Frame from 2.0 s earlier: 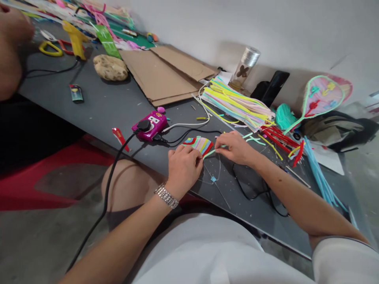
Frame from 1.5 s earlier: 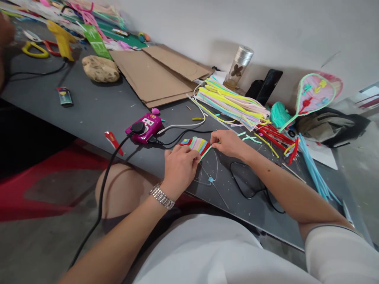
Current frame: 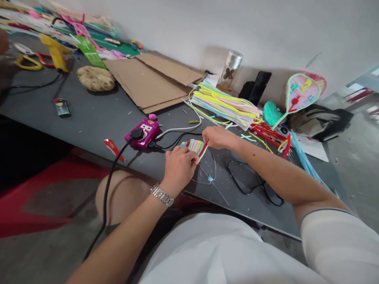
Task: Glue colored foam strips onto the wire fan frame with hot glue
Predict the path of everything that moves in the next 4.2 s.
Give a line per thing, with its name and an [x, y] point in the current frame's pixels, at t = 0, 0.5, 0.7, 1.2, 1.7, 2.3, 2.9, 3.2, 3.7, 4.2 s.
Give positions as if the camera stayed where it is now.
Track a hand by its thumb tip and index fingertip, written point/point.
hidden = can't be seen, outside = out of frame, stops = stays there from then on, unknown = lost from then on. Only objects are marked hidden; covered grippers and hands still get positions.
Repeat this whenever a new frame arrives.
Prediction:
wire fan frame with colored stripes: [197, 150] [197, 149] [198, 149] [197, 148] [193, 145] [191, 152] [190, 155] [194, 144] [204, 149] [216, 155]
light green fuzzy strip: [203, 152] [203, 152] [204, 153] [204, 149] [200, 146] [202, 155] [207, 154] [212, 151] [221, 166] [186, 198]
left hand: [194, 160]/[196, 164] [194, 160]/[196, 164] [193, 160]/[196, 164] [193, 159]/[195, 163] [191, 158]/[193, 161] [169, 171]/[170, 166] [177, 167]/[171, 163] [182, 156]/[168, 143] [194, 144]/[185, 150] [193, 141]/[184, 132]
right hand: [211, 142]/[206, 145] [212, 145]/[206, 147] [212, 145]/[207, 146] [210, 143]/[205, 138] [205, 140]/[202, 133] [209, 145]/[207, 143] [193, 149]/[196, 144] [196, 136]/[204, 133] [216, 148]/[221, 143] [227, 169]/[238, 163]

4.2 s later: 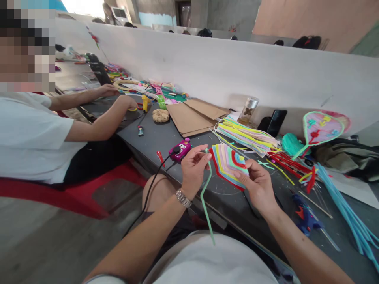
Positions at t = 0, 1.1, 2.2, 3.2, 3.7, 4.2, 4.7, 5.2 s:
wire fan frame with colored stripes: [227, 166] [230, 167] [227, 166] [222, 158] [221, 161] [219, 161] [217, 161] [217, 165]
light green fuzzy strip: [203, 195] [204, 197] [199, 199] [218, 193] [219, 173] [219, 172] [222, 172] [227, 175]
left hand: [212, 155]/[207, 149] [219, 158]/[213, 158] [217, 159]/[209, 158] [218, 155]/[207, 158] [216, 158]/[205, 161] [211, 158]/[201, 162] [208, 158]/[197, 162] [206, 160]/[195, 165]
right hand: [233, 175]/[243, 175] [236, 169]/[246, 172] [233, 168]/[239, 172] [216, 176]/[219, 171] [222, 176]/[218, 178] [224, 175]/[221, 179] [231, 174]/[236, 179] [240, 170]/[238, 174]

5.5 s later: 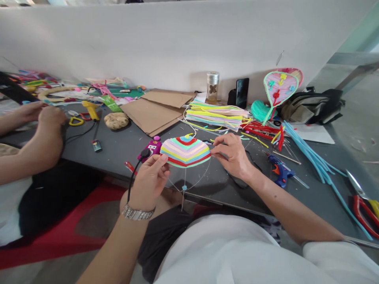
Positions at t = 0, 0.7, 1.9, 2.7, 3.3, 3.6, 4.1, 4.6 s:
wire fan frame with colored stripes: [185, 155] [185, 150] [181, 153] [190, 159] [191, 160] [191, 159] [195, 154] [196, 153]
light green fuzzy strip: [199, 163] [205, 155] [206, 172] [191, 170] [191, 171] [191, 169] [193, 164] [195, 163]
left hand: [170, 156]/[161, 167] [170, 154]/[164, 161] [169, 156]/[166, 165] [180, 165]/[181, 165] [182, 162]/[176, 168] [181, 159]/[177, 166] [193, 161]/[188, 156] [198, 163]/[193, 167]
right hand: [212, 151]/[211, 154] [211, 147]/[215, 148] [244, 165]/[246, 155] [195, 172]/[198, 176] [198, 172]/[197, 176] [196, 169]/[197, 173] [198, 165]/[198, 169] [202, 165]/[200, 168]

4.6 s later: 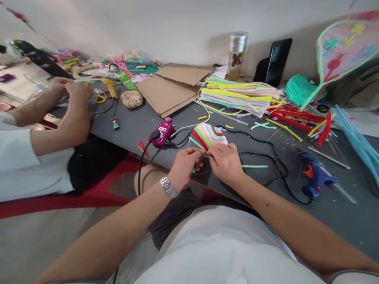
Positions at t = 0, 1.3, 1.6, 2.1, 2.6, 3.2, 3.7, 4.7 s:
wire fan frame with colored stripes: [207, 140] [225, 156] [226, 155] [225, 153] [225, 153] [217, 146] [215, 148] [215, 155]
light green fuzzy strip: [204, 151] [232, 175] [232, 181] [232, 176] [232, 176] [228, 167] stops
left hand: [207, 152]/[202, 155] [216, 159]/[215, 164] [218, 160]/[217, 165] [219, 159]/[216, 164] [219, 160]/[215, 164] [214, 156]/[210, 161] [216, 159]/[210, 163] [213, 159]/[207, 165]
right hand: [212, 154]/[210, 157] [212, 141]/[208, 145] [212, 142]/[212, 145] [211, 139]/[209, 143] [210, 141]/[211, 144] [213, 128]/[215, 129] [208, 130]/[209, 132] [198, 141]/[195, 144]

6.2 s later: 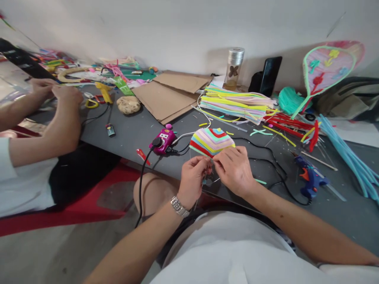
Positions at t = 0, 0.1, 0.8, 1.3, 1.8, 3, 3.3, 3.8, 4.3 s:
wire fan frame with colored stripes: [211, 145] [212, 145] [208, 143] [206, 146] [205, 145] [206, 151] [210, 155] [199, 144] [192, 141]
light green fuzzy strip: [207, 157] [206, 156] [203, 155] [205, 158] [204, 158] [216, 165] [219, 170] [212, 155] [209, 151]
left hand: [212, 159]/[209, 165] [211, 160]/[209, 165] [209, 158]/[207, 166] [208, 159]/[203, 168] [208, 161]/[202, 167] [202, 165]/[197, 173] [205, 168]/[200, 176] [200, 159]/[194, 168] [196, 158]/[194, 166]
right hand: [215, 159]/[216, 165] [215, 160]/[215, 166] [211, 160]/[212, 165] [211, 158]/[213, 164] [211, 157]/[213, 162] [231, 166]/[233, 166] [236, 172]/[236, 169] [232, 153]/[231, 157] [224, 146]/[225, 143]

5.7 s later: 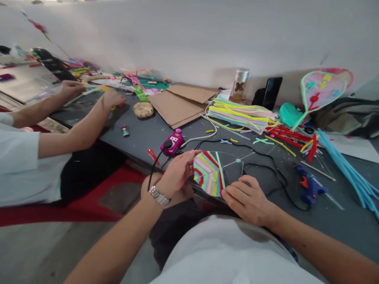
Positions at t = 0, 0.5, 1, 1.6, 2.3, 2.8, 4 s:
wire fan frame with colored stripes: [212, 172] [213, 176] [213, 177] [213, 175] [221, 176] [223, 176] [220, 185]
light green fuzzy strip: [221, 173] [220, 175] [221, 174] [219, 174] [224, 177] [225, 178] [224, 181]
left hand: [199, 153]/[203, 154] [209, 164]/[212, 158] [210, 161]/[209, 159] [203, 160]/[205, 158] [204, 162]/[203, 160] [208, 163]/[207, 161] [212, 171]/[215, 168]
right hand: [228, 198]/[223, 197] [224, 196]/[220, 198] [224, 193]/[223, 196] [230, 175]/[229, 176] [230, 175]/[227, 175] [228, 177]/[231, 175] [231, 175]/[227, 179]

